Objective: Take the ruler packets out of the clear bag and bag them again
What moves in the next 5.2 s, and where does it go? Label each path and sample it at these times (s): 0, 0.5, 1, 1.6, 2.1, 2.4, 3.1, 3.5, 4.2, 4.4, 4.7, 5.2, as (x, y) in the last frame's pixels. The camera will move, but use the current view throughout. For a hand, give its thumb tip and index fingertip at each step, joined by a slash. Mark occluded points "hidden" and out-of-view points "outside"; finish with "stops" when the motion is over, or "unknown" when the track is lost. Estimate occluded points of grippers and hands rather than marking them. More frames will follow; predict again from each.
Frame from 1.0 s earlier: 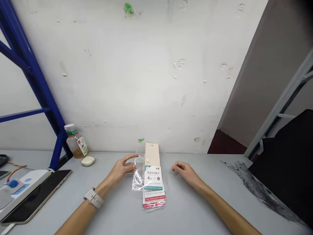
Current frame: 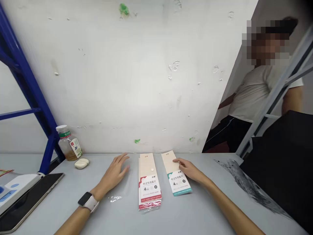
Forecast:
teal-label ruler packet: (175, 174) (169, 172) (169, 172) (169, 172) (169, 172) (169, 172) (169, 172) hidden hidden hidden hidden hidden
red-label ruler packet: (149, 179) (149, 179) (149, 179) (149, 179) (149, 173) (152, 175) (171, 169) (170, 173) (168, 170) stops
clear plastic bag: (149, 181) (149, 181) (149, 181) (149, 181) (150, 174) (149, 177) (124, 180) (120, 182) stops
left hand: (128, 166)/(130, 159) (130, 170)/(130, 166) (132, 171)/(132, 165) (140, 179)/(141, 172) (143, 175)/(143, 163) (144, 178)/(144, 168) (125, 162)/(129, 158) (122, 166)/(124, 164) (124, 166)/(124, 165) (125, 165)/(124, 165) (132, 170)/(132, 164) (139, 177)/(141, 169)
right hand: (179, 166)/(173, 162) (171, 169)/(168, 163) (168, 169)/(167, 163) (164, 173)/(162, 174) (159, 178)/(159, 179) (160, 174)/(162, 179) (174, 162)/(180, 168) (176, 169)/(182, 173) (167, 172)/(166, 177) (163, 178)/(160, 180) (159, 182)/(156, 180) (157, 184)/(156, 181)

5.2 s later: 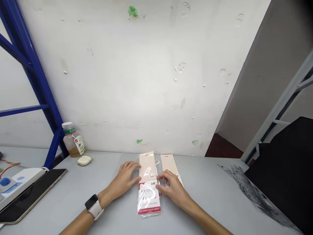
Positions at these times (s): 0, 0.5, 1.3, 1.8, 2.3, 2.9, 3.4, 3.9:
red-label ruler packet: (148, 183) (146, 177) (151, 177) (152, 181) (171, 169) (173, 175) (170, 173) (170, 173)
clear plastic bag: (149, 184) (147, 179) (153, 178) (153, 183) (124, 179) stops
left hand: (140, 177)/(142, 169) (141, 169)/(140, 167) (144, 176)/(136, 175) (144, 178)/(137, 178) (126, 162)/(124, 162) (120, 162)/(118, 163) (122, 161)/(120, 161) (144, 189)/(147, 176)
right hand: (157, 185)/(157, 183) (159, 180)/(159, 183) (160, 174)/(159, 182) (159, 178)/(160, 184) (174, 163)/(179, 172) (175, 168)/(183, 175) (173, 165)/(173, 168) (160, 180)/(157, 180)

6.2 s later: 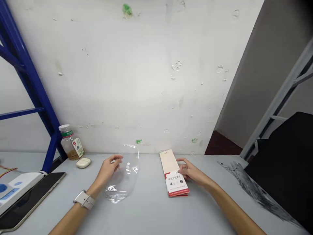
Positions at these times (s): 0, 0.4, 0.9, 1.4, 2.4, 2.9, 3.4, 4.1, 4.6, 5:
red-label ruler packet: (173, 172) (175, 175) (168, 175) (161, 175) stops
clear plastic bag: (124, 174) (125, 180) (134, 180) (137, 180) stops
left hand: (122, 158)/(124, 158) (126, 165)/(124, 164) (132, 165)/(130, 163) (134, 168)/(133, 164) (135, 169)/(134, 165) (132, 165)/(134, 164) (135, 177)/(136, 162) stops
right hand: (179, 171)/(176, 161) (180, 170)/(179, 163) (175, 167)/(174, 164) (169, 174)/(168, 168) (158, 204)/(158, 174) (165, 181)/(160, 173) (166, 182)/(164, 166) stops

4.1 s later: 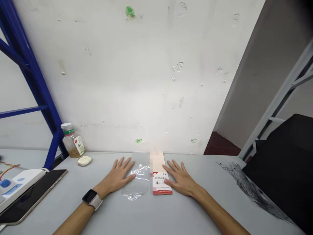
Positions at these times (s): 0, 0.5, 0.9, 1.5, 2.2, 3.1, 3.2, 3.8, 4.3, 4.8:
left hand: (134, 176)/(136, 161) (134, 175)/(136, 162) (135, 175)/(136, 162) (134, 175)/(136, 161) (134, 175)/(136, 161) (135, 175)/(136, 160) (135, 175)/(136, 160) (135, 175)/(136, 161) (134, 175)/(135, 160) (131, 168)/(132, 161)

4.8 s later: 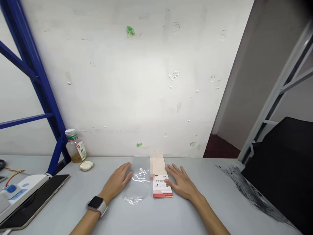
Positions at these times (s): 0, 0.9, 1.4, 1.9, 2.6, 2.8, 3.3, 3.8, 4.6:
red-label ruler packet: (160, 177) (160, 177) (160, 177) (163, 174) (158, 189) (153, 192) (142, 195) (132, 186) (111, 176)
clear plastic bag: (138, 181) (138, 181) (138, 181) (139, 183) (144, 194) (145, 195) (141, 195) (134, 188) (111, 178)
left hand: (133, 172)/(133, 164) (133, 173)/(134, 163) (138, 177)/(142, 171) (139, 175)/(140, 178) (144, 183)/(147, 183) (145, 185)/(148, 185) (146, 186)/(150, 185) (130, 173)/(135, 171) (132, 178)/(133, 169)
right hand: (166, 179)/(166, 167) (167, 175)/(166, 169) (164, 188)/(165, 176) (167, 177)/(169, 178) (162, 184)/(162, 172) (159, 188)/(157, 176) (148, 197)/(151, 178) (152, 192)/(151, 181) (168, 183)/(169, 179)

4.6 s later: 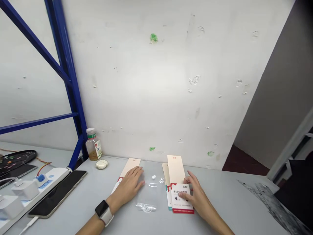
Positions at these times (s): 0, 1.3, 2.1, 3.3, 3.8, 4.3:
red-label ruler packet: hidden (174, 181) (174, 181) (174, 181) (175, 186) (182, 186)
red-label ruler packet: (179, 184) (168, 200) (158, 202) (137, 176) (131, 178) (128, 178)
clear plastic bag: (150, 187) (151, 206) (153, 203) (139, 178) (131, 179) (128, 180)
left hand: (144, 182)/(145, 172) (154, 186)/(153, 192) (156, 188)/(155, 193) (134, 166)/(136, 162) (132, 174)/(132, 170) (151, 189)/(155, 179)
right hand: (182, 193)/(184, 189) (173, 192)/(172, 185) (166, 198)/(169, 202) (175, 192)/(175, 201) (180, 203)/(179, 185) (183, 196)/(186, 188)

